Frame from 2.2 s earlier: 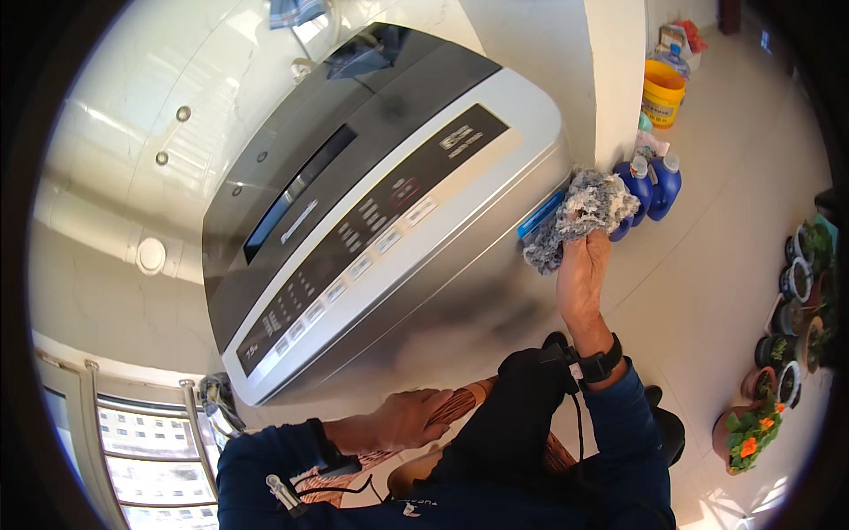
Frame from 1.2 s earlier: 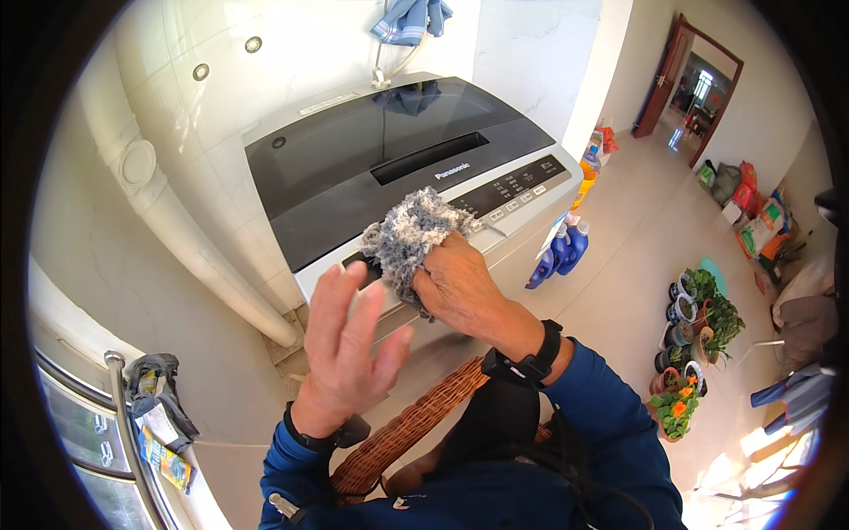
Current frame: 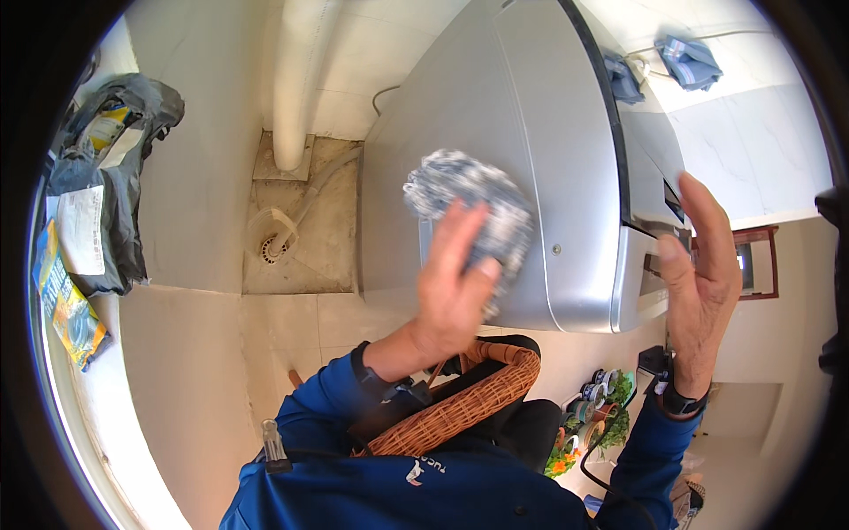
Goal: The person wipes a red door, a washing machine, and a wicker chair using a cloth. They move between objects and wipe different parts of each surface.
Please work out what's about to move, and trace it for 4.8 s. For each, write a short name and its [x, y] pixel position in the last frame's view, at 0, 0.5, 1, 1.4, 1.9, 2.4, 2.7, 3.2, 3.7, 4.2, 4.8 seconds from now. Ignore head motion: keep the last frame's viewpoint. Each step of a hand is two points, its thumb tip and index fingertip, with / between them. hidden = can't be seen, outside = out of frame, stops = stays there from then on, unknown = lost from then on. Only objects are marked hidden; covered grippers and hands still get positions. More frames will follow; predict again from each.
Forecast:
gray and white fluffy cloth: [475, 212] [423, 197] [567, 114] [412, 163] [415, 161] [505, 26] [465, 12] [385, 152] [519, 119] [644, 142] [576, 146]
left hand: [490, 261]/[477, 204] [441, 221]/[423, 193] [586, 209]/[575, 143] [425, 168]/[409, 161] [426, 153]/[415, 150] [539, 50]/[511, 25] [474, 12]/[463, 15] [394, 141]/[400, 147] [521, 172]/[514, 126] [617, 195]/[631, 150] [548, 211]/[552, 149]
right hand: [659, 239]/[683, 181] [672, 288]/[671, 258] [673, 286]/[672, 256] [673, 285]/[673, 256] [673, 287]/[674, 257] [666, 292]/[667, 260] [665, 298]/[667, 263] [665, 297]/[667, 261] [651, 289]/[663, 258] [633, 280]/[656, 254] [597, 334]/[618, 318]

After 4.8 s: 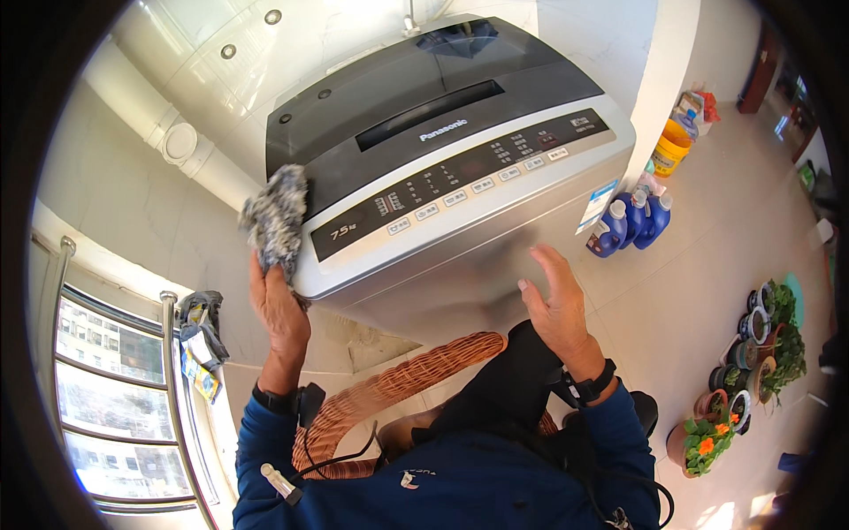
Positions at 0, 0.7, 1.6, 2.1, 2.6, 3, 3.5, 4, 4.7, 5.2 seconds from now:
gray and white fluffy cloth: [277, 219] [345, 328] [557, 280] [513, 305] [587, 265] [560, 114] [579, 238] [581, 218] [560, 187] [565, 245]
left hand: [274, 263]/[267, 235] [336, 320]/[340, 300] [561, 275]/[567, 271] [508, 301]/[522, 295] [557, 304]/[567, 283] [467, 365]/[490, 336] [464, 370]/[483, 345] [457, 371]/[481, 351] [453, 383]/[474, 360] [460, 378]/[480, 356]
right hand: [524, 283]/[533, 250] [527, 337]/[527, 316] [557, 353]/[560, 334] [540, 345]/[547, 321] [585, 256]/[579, 251] [532, 193]/[567, 162] [575, 237]/[576, 229] [567, 210]/[566, 199] [559, 199]/[552, 183] [558, 239]/[550, 232]

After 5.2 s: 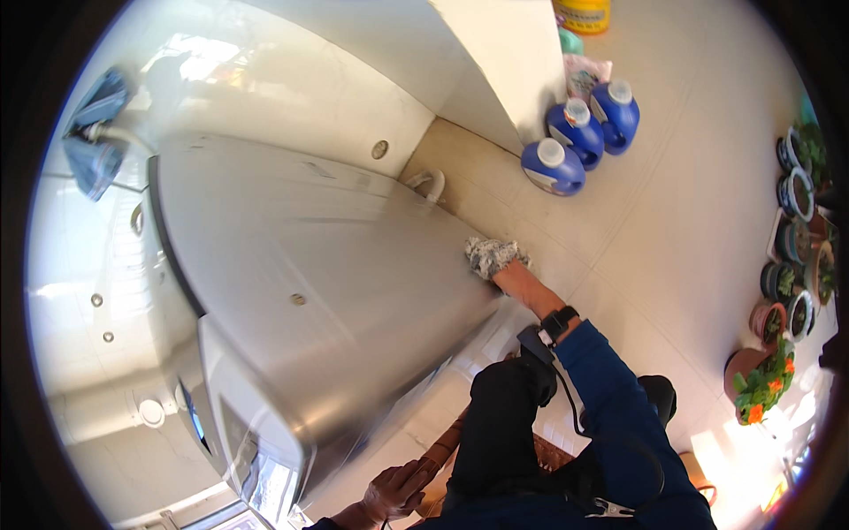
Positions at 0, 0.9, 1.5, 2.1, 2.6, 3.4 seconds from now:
gray and white fluffy cloth: [495, 257] [364, 340] [264, 401] [287, 439] [265, 454] [221, 362]
left hand: [421, 490]/[427, 472] [430, 476]/[439, 452] [438, 472]/[455, 452] [442, 463]/[451, 446] stops
right hand: [479, 262]/[469, 249] [365, 371]/[326, 343] [263, 415]/[244, 379] [295, 441]/[262, 418] [282, 470]/[252, 448] [252, 387]/[228, 370]

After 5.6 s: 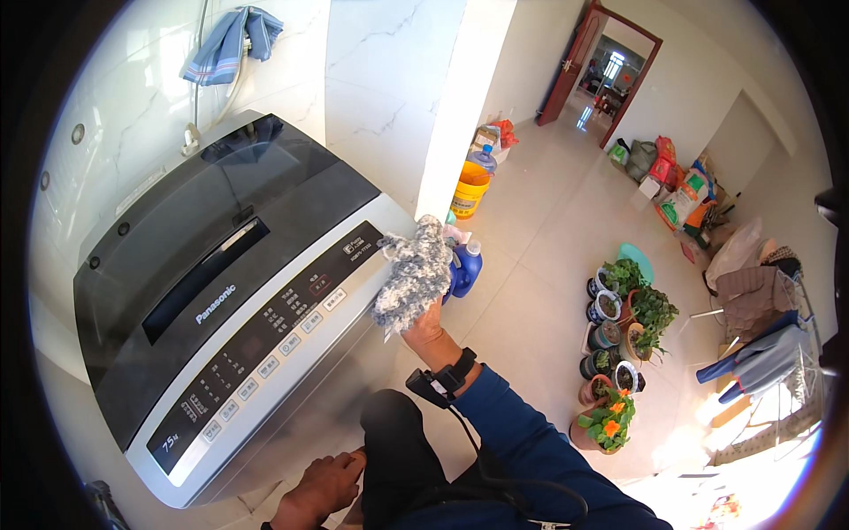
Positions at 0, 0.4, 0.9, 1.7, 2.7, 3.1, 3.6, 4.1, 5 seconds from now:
gray and white fluffy cloth: [414, 274] [412, 305] [409, 308] [435, 283] [390, 291] [343, 338] [300, 367] [388, 253] [358, 256]
right hand: [433, 269]/[410, 256] [399, 299]/[404, 286] [394, 304]/[397, 292] [436, 280]/[410, 265] [413, 273]/[368, 272] [334, 370]/[318, 328] [283, 406]/[258, 361] [372, 278]/[358, 249] [342, 284]/[339, 256]

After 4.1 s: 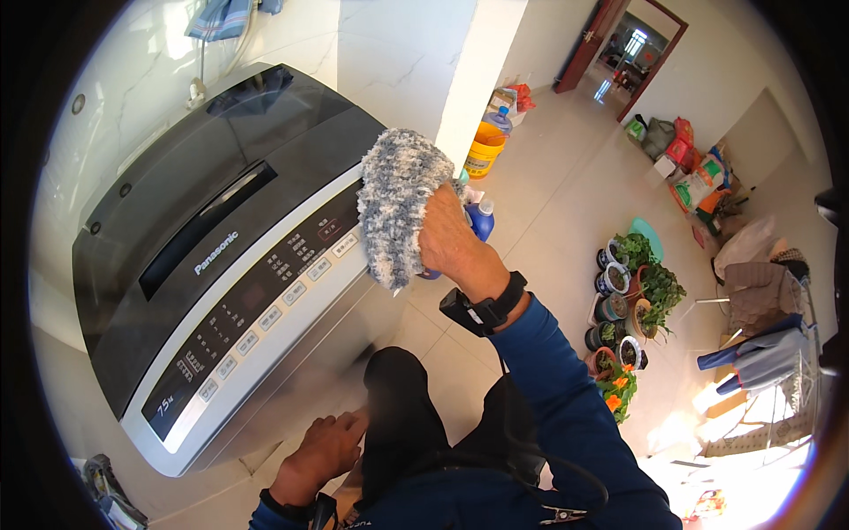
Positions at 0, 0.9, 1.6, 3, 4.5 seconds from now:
gray and white fluffy cloth: [402, 201] [370, 203] [361, 228] [274, 291] [282, 146]
right hand: [384, 228]/[370, 196] [352, 232]/[349, 203] [355, 236]/[351, 208] [277, 331]/[242, 294] [286, 160]/[293, 147]

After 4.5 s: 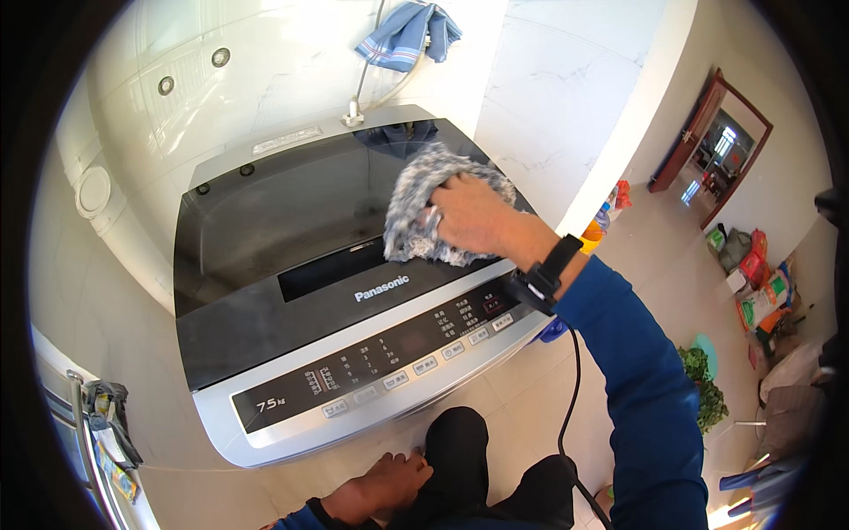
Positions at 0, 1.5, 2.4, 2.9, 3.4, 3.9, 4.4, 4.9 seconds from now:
gray and white fluffy cloth: [438, 201] [447, 272] [470, 216] [463, 165] [478, 258] [337, 353] [368, 308] [477, 260]
right hand: [440, 217]/[446, 206] [479, 308]/[469, 268] [479, 243]/[478, 209] [458, 181]/[468, 160] [491, 308]/[492, 264] [402, 392]/[379, 365] [381, 369]/[368, 328] [501, 293]/[499, 267]

